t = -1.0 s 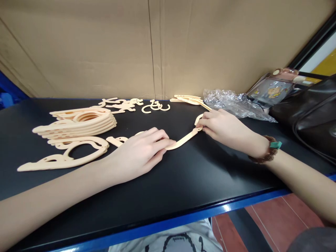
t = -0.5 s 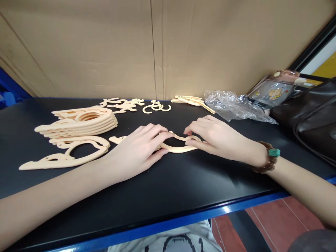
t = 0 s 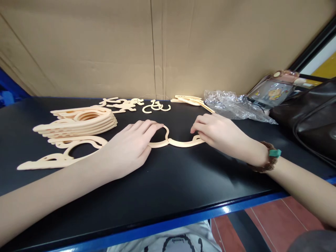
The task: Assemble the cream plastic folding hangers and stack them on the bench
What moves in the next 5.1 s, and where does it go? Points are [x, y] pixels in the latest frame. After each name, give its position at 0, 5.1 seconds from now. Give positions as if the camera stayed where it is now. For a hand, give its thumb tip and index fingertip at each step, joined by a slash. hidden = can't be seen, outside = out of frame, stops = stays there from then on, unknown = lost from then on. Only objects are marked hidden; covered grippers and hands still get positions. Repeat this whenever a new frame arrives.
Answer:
right hand: [199, 131]/[195, 135] [185, 150]/[179, 144]

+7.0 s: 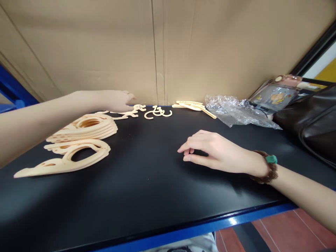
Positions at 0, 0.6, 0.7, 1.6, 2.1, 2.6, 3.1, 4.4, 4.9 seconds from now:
cream hanger hook: [148, 115] [148, 115] [148, 115] [148, 115] [150, 115] [161, 142] [159, 146] [182, 108] [175, 110]
cream hanger arm strip: [208, 113] [208, 113] [208, 113] [203, 112] [201, 112] [187, 113] [178, 125] [175, 131] [171, 136]
cream hanger arm strip: hidden hidden hidden hidden hidden [190, 106] [183, 121] [179, 123] [179, 123]
notched cream hanger end piece: hidden [133, 107] [133, 105] [173, 167] stops
notched cream hanger end piece: hidden [131, 110] [131, 108] [162, 161] stops
right hand: [186, 160]/[180, 155] [185, 161]/[181, 157] [186, 161]/[181, 157] [196, 130]/[192, 126] [205, 120]/[202, 119] [194, 117]/[190, 108] [188, 124]/[184, 119] [186, 117]/[184, 123] [182, 122]/[179, 127]

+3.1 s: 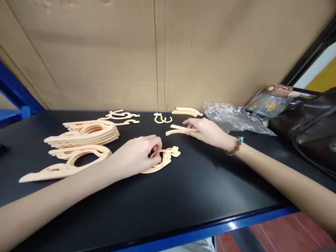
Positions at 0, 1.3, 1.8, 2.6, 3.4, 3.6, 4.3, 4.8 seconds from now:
cream hanger hook: [160, 151] [182, 116] [176, 118] [170, 126] [171, 134] [170, 134] [174, 140] [174, 140]
cream hanger arm strip: [178, 132] [176, 137] [172, 142] [127, 180] [151, 153] [155, 149] [154, 156] [162, 136]
left hand: [156, 155]/[156, 156] [161, 142]/[166, 139] [154, 135]/[159, 137] [155, 134]/[153, 134] [167, 161]/[169, 165] [167, 156]/[167, 160] [155, 153]/[157, 155] [156, 152]/[160, 154]
right hand: [188, 131]/[183, 125] [185, 124]/[184, 130] [182, 129]/[179, 134] [182, 132]/[179, 131] [178, 138]/[174, 137] [177, 142]/[172, 141] [177, 146]/[173, 147] [176, 146]/[172, 145]

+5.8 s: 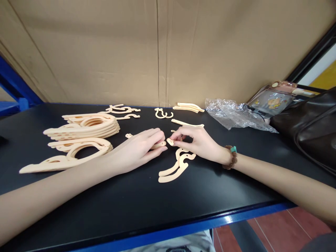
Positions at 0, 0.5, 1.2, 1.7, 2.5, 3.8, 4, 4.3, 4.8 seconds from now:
cream hanger hook: [172, 139] [171, 141] [170, 144] [169, 149] [176, 124] [164, 128] [161, 126] [157, 125] [161, 127]
cream hanger arm strip: [149, 144] [150, 142] [150, 144] [148, 146] [144, 142] [138, 159] [137, 159] [134, 161] [138, 163]
cream hanger arm strip: [187, 125] [187, 125] [187, 125] [187, 125] [185, 124] [187, 129] [186, 131] [181, 133] [181, 134]
left hand: [165, 147]/[156, 150] [167, 144]/[158, 148] [170, 151]/[159, 156] [172, 166]/[165, 154] [163, 141]/[163, 142] [165, 145]/[167, 141] [163, 144]/[164, 141] [164, 138]/[161, 140] [166, 137]/[170, 140]
right hand: [173, 143]/[171, 143] [172, 145]/[171, 145] [171, 153]/[169, 156] [171, 159]/[169, 161] [189, 122]/[186, 117] [187, 129]/[186, 129] [188, 129]/[182, 132] [182, 132]/[178, 135] [179, 133]/[180, 135]

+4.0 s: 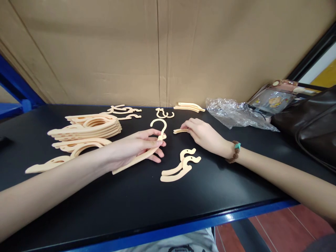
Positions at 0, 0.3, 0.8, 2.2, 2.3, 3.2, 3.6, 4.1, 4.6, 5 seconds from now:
cream hanger hook: [163, 126] [159, 124] [163, 126] [170, 127] [169, 126] [172, 130] [173, 129] [169, 126] [169, 127] [172, 128]
cream hanger arm strip: [140, 158] [137, 161] [141, 162] [142, 163] [139, 162] [140, 163] [144, 164] [141, 160] stops
cream hanger arm strip: [187, 130] [183, 133] [183, 133] [185, 139] stops
left hand: [165, 144]/[166, 140] [166, 137]/[163, 140] [168, 137]/[171, 139] [172, 143]/[178, 143] [171, 141]/[177, 140] [171, 144]/[177, 142] [174, 150]/[176, 149] [169, 140]/[175, 137] [170, 144]/[174, 142] [172, 147]/[178, 141]
right hand: [189, 129]/[183, 131] [183, 131]/[180, 134] [181, 133]/[182, 134] [175, 145]/[182, 143] [175, 147]/[182, 144] [175, 155]/[183, 149] [172, 151]/[181, 147] stops

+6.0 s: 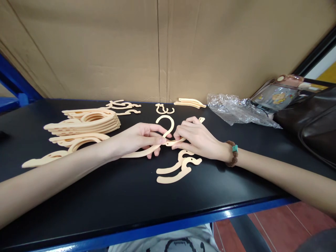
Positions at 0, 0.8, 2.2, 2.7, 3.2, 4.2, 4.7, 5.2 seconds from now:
cream hanger hook: [171, 122] [171, 121] [171, 121] [169, 112] [170, 121] [177, 135] hidden hidden
cream hanger arm strip: [141, 154] [142, 154] [143, 155] [163, 139] [165, 138] [175, 147] [167, 142] [170, 138]
cream hanger arm strip: [184, 139] [185, 137] [187, 142] [188, 129] [187, 118] [191, 134] [195, 137] [194, 129]
notched cream hanger end piece: [177, 164] [177, 164] [177, 164] [177, 164] [177, 164] [177, 164] [180, 164] [170, 157]
left hand: [171, 140]/[173, 140] [170, 138]/[175, 135] [172, 142]/[172, 142] [170, 142]/[172, 132] [159, 140]/[168, 139] [174, 154]/[179, 149] [175, 171]/[181, 173] [165, 159]/[169, 160]
right hand: [171, 147]/[180, 144] [172, 146]/[181, 141] [172, 151]/[180, 144] [178, 131]/[178, 125] [182, 128]/[181, 130] [179, 138]/[180, 140] [177, 143]/[183, 142] [178, 141]/[180, 141]

